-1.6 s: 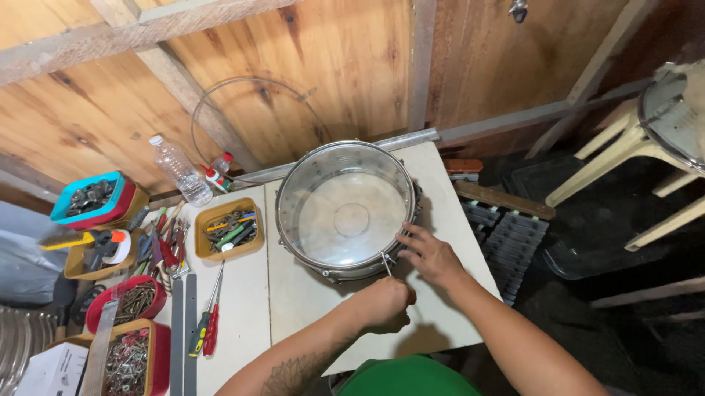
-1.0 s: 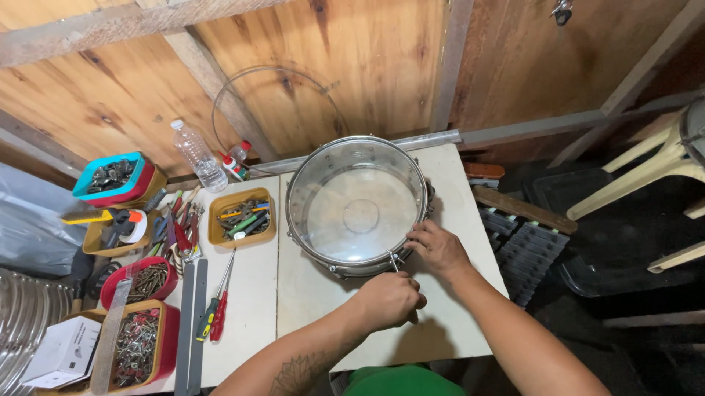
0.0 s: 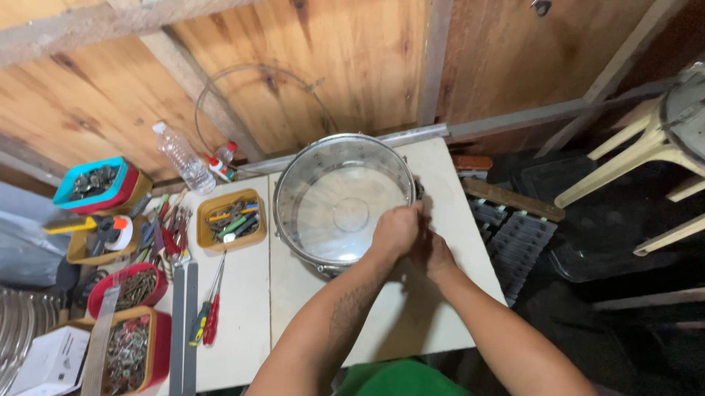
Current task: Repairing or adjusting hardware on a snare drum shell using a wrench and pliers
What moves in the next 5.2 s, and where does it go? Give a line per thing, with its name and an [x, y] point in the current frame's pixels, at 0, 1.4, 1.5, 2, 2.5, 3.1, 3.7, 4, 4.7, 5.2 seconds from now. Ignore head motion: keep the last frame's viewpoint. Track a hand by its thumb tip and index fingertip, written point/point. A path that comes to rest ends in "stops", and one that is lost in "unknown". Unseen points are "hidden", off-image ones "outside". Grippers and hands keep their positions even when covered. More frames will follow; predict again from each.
small silver wrench: hidden [341, 266] [344, 274] [342, 275] [304, 245] [266, 289] [268, 307] stops
red-handled pliers: [169, 236] [169, 236] [169, 236] [169, 236] [169, 236] [169, 236] [169, 236] [141, 222] [100, 230] [354, 336]
chrome snare drum: [346, 204] [330, 209] [331, 209] [328, 214] [325, 223] stops
left hand: [422, 222]/[415, 221] [322, 260]/[323, 267] [327, 281]/[326, 285] [327, 289]/[329, 282] [303, 274]/[303, 267] [262, 304]/[269, 304] [231, 246]/[236, 239] [194, 240]/[190, 236] [147, 256]/[147, 242] [346, 362]/[359, 349]
right hand: [412, 242]/[409, 236] [382, 255]/[387, 247] [382, 254]/[387, 247] [383, 255]/[386, 246] [394, 269]/[389, 248] [411, 316]/[408, 300] outside outside [428, 359]/[433, 343] [380, 334]/[380, 321]

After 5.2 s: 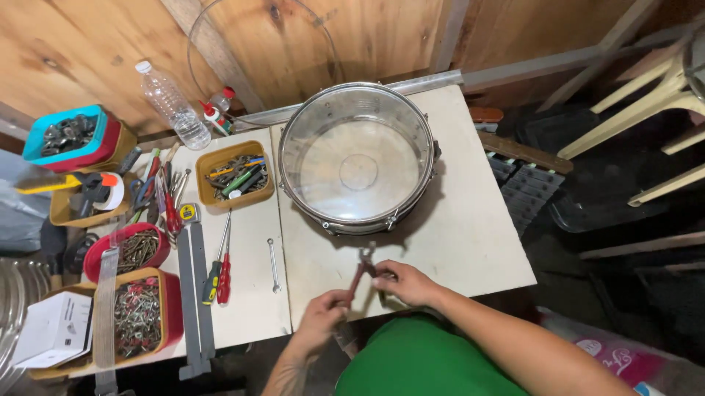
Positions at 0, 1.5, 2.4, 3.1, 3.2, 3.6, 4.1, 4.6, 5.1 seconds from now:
small silver wrench: [273, 265] [273, 265] [250, 271] [247, 275] [243, 277] [237, 282] [246, 253] [351, 207] [349, 224]
red-handled pliers: [365, 272] [391, 253] [388, 253] [381, 249] [382, 247] [382, 245] [386, 245] stops
left hand: [345, 312]/[355, 300] [391, 285]/[392, 276] [279, 268]/[271, 265] [251, 298]/[247, 293] [248, 301]/[238, 292] [243, 305]/[232, 298] [245, 268]/[248, 264] [331, 211]/[340, 206] [337, 233]/[333, 232]
right hand: [374, 284]/[372, 274] [391, 272]/[392, 275] [396, 278]/[378, 286] [387, 269]/[382, 285] [388, 267]/[382, 285] [390, 267]/[385, 285] [388, 269]/[385, 286] [388, 268]/[385, 286] [395, 247]/[385, 286]

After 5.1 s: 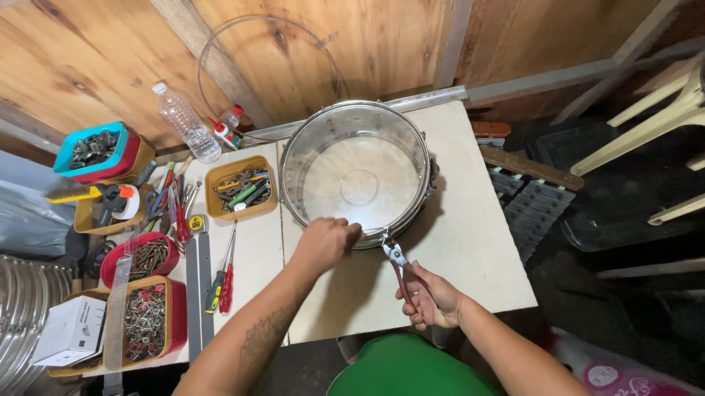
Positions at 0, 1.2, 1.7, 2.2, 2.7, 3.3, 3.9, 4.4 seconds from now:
small silver wrench: [369, 231] [382, 256] [397, 257] [393, 246] hidden hidden hidden hidden
red-handled pliers: [400, 268] [404, 269] [395, 263] [388, 254] [397, 281] [409, 277] [413, 264] [414, 253]
left hand: [356, 239]/[352, 237] [405, 306]/[398, 292] [429, 306]/[424, 294] [439, 271]/[431, 275] [427, 219]/[417, 223] [420, 208]/[414, 212] stops
right hand: [414, 259]/[400, 298] [418, 262]/[404, 300] [412, 275]/[399, 299] [409, 291]/[406, 305] [406, 266]/[396, 304] [412, 286]/[406, 292] [432, 293]/[431, 286] [443, 277]/[432, 270]

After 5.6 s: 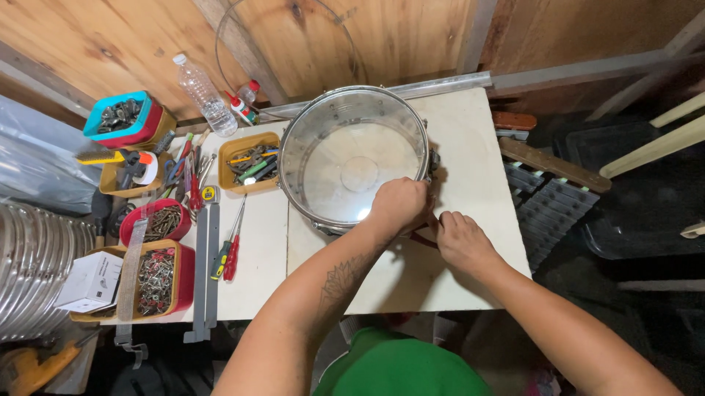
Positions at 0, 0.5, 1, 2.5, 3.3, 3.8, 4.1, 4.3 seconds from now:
left hand: [421, 194]/[418, 201] [425, 186]/[421, 193] [415, 176]/[419, 179] [414, 178]/[416, 181] [413, 179]/[404, 181] [394, 165]/[386, 170] [366, 164]/[367, 172] [366, 166]/[371, 176]
right hand: [445, 233]/[446, 230] [444, 236]/[446, 231] [437, 223]/[441, 225] [434, 250]/[442, 254] [437, 249]/[445, 251] [436, 250]/[443, 253] [436, 249]/[441, 250] [430, 242]/[435, 239]

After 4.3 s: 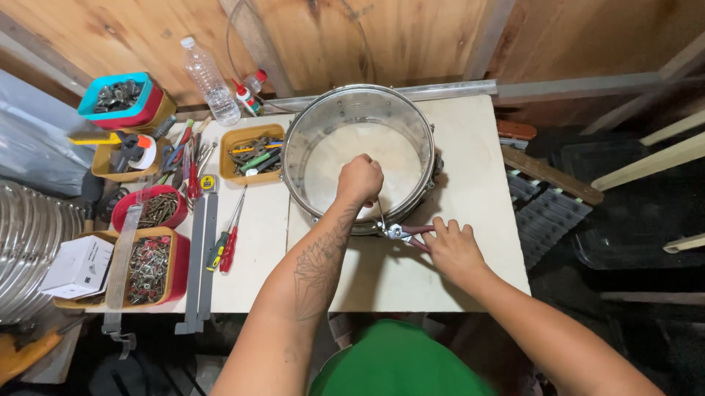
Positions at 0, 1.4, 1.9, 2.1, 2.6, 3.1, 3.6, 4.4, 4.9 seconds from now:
left hand: [374, 164]/[376, 173] [377, 168]/[373, 174] [389, 168]/[382, 174] [387, 167]/[382, 174] [380, 166]/[377, 173] stops
right hand: [431, 243]/[435, 240] [433, 242]/[421, 234] [453, 254]/[434, 243] [446, 251]/[426, 237] [439, 242]/[421, 231] [431, 235]/[421, 229] [429, 234]/[426, 234] [428, 233]/[433, 235] [423, 247]/[422, 227]

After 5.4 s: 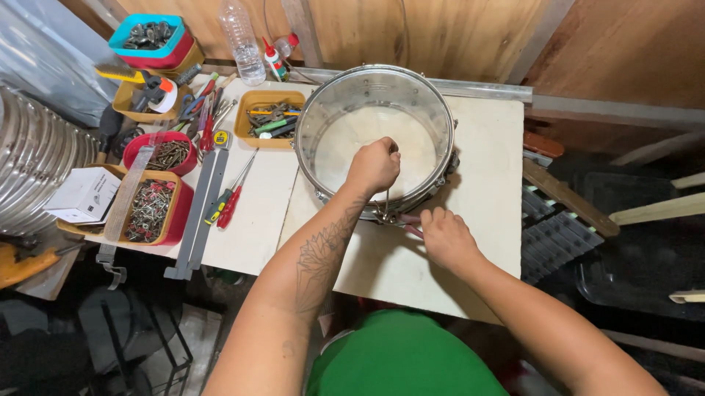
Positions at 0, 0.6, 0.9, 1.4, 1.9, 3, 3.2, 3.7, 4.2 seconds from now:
small silver wrench: [388, 196] [389, 195] [390, 193] [386, 184] [385, 186] [376, 234] [382, 219] [356, 203] hidden
left hand: [397, 155]/[396, 152] [397, 160]/[398, 150] [396, 161]/[397, 151] [390, 182]/[389, 156] [385, 193]/[382, 159] [387, 288]/[383, 260] [427, 243]/[423, 243] [338, 194]/[340, 182] [435, 209]/[429, 211]
right hand: [423, 231]/[431, 221] [425, 221]/[424, 209] [424, 227]/[428, 223] [424, 234]/[425, 226] [423, 235]/[424, 226] [422, 234]/[426, 223] [424, 233]/[429, 229] [423, 232]/[423, 226] [427, 233]/[428, 234]

